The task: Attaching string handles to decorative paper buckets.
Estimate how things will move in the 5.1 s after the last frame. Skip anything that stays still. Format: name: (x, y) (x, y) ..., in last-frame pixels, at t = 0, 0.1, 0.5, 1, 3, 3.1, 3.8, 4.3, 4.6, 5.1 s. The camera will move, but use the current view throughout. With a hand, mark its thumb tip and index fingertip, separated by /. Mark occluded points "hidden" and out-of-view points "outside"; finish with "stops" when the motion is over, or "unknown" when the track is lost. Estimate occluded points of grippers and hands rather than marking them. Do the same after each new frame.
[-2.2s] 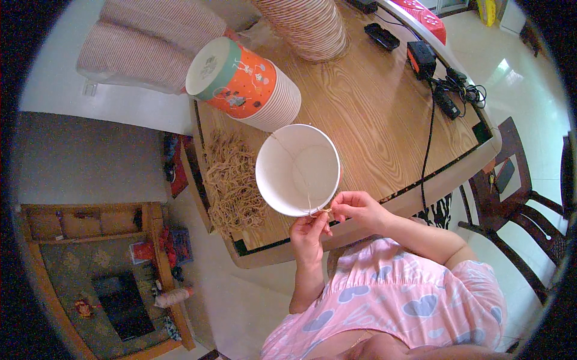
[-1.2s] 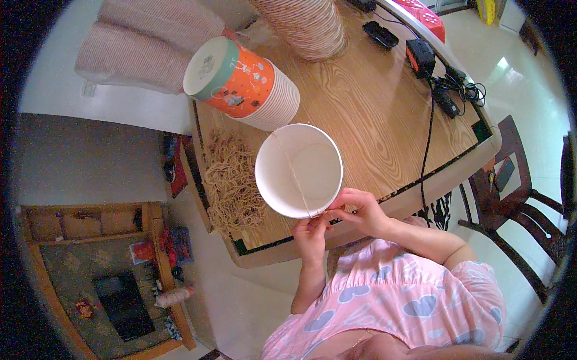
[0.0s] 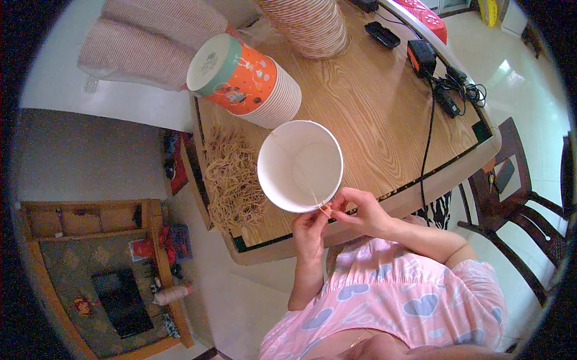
tan twine string: (313, 192) (315, 192) (313, 182) stops
left hand: (327, 210)/(325, 205) (327, 209)/(325, 206) (329, 210)/(325, 208) (324, 212)/(321, 208) (319, 211)/(319, 209) (320, 211)/(320, 209) (319, 208)/(319, 208) (319, 209)/(317, 208) (317, 210)/(315, 206) (313, 208)/(312, 210)

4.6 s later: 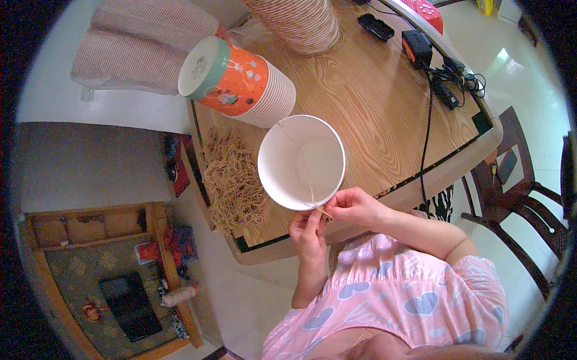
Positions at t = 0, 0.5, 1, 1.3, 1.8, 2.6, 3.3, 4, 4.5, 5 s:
paper bucket with white interior: (301, 162) (302, 163) (302, 162) (302, 161) (302, 163) (299, 165) (298, 165) (298, 157) (314, 144) (291, 161)
tan twine string: (310, 184) (308, 182) (311, 183) (309, 182) (316, 183) (321, 182) (320, 182) (318, 181) (329, 176) (314, 167)
left hand: (316, 209)/(313, 205) (311, 207)/(310, 209) (316, 213)/(314, 213) (318, 213)/(316, 207) (320, 210)/(319, 206) (332, 214)/(329, 208) (328, 211)/(325, 208) (314, 203)/(313, 203) (310, 198)/(307, 187) (323, 190)/(321, 177)
right hand: (327, 211)/(328, 215) (330, 211)/(331, 217) (337, 207)/(336, 210) (333, 217)/(337, 214) (334, 209)/(335, 208) (338, 207)/(339, 209) (336, 207)/(336, 206) (336, 215)/(338, 212) (340, 202)/(342, 200) (346, 193)/(345, 189)

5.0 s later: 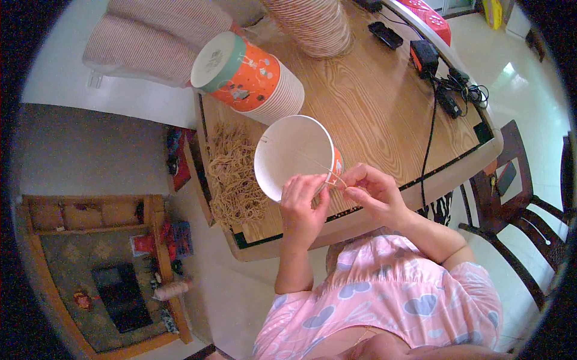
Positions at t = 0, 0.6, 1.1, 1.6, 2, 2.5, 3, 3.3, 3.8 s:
tan twine string: (318, 166) (320, 163) (316, 159) (327, 166) (327, 173) (316, 173) (303, 181) (308, 183) (299, 183)
left hand: (325, 189)/(324, 176) (330, 187)/(331, 179) (328, 191)/(328, 182) (312, 170)/(318, 146) (321, 177)/(321, 171) (312, 173)/(310, 171) (329, 203)/(328, 199) (336, 214)/(336, 210) (321, 208)/(315, 208)
right hand: (348, 192)/(347, 188) (338, 193)/(341, 180) (337, 189)/(339, 182) (337, 189)/(338, 183) (336, 191)/(335, 185) (334, 187)/(337, 184) (344, 178)/(346, 175) (344, 195)/(347, 192) (357, 192)/(348, 189)

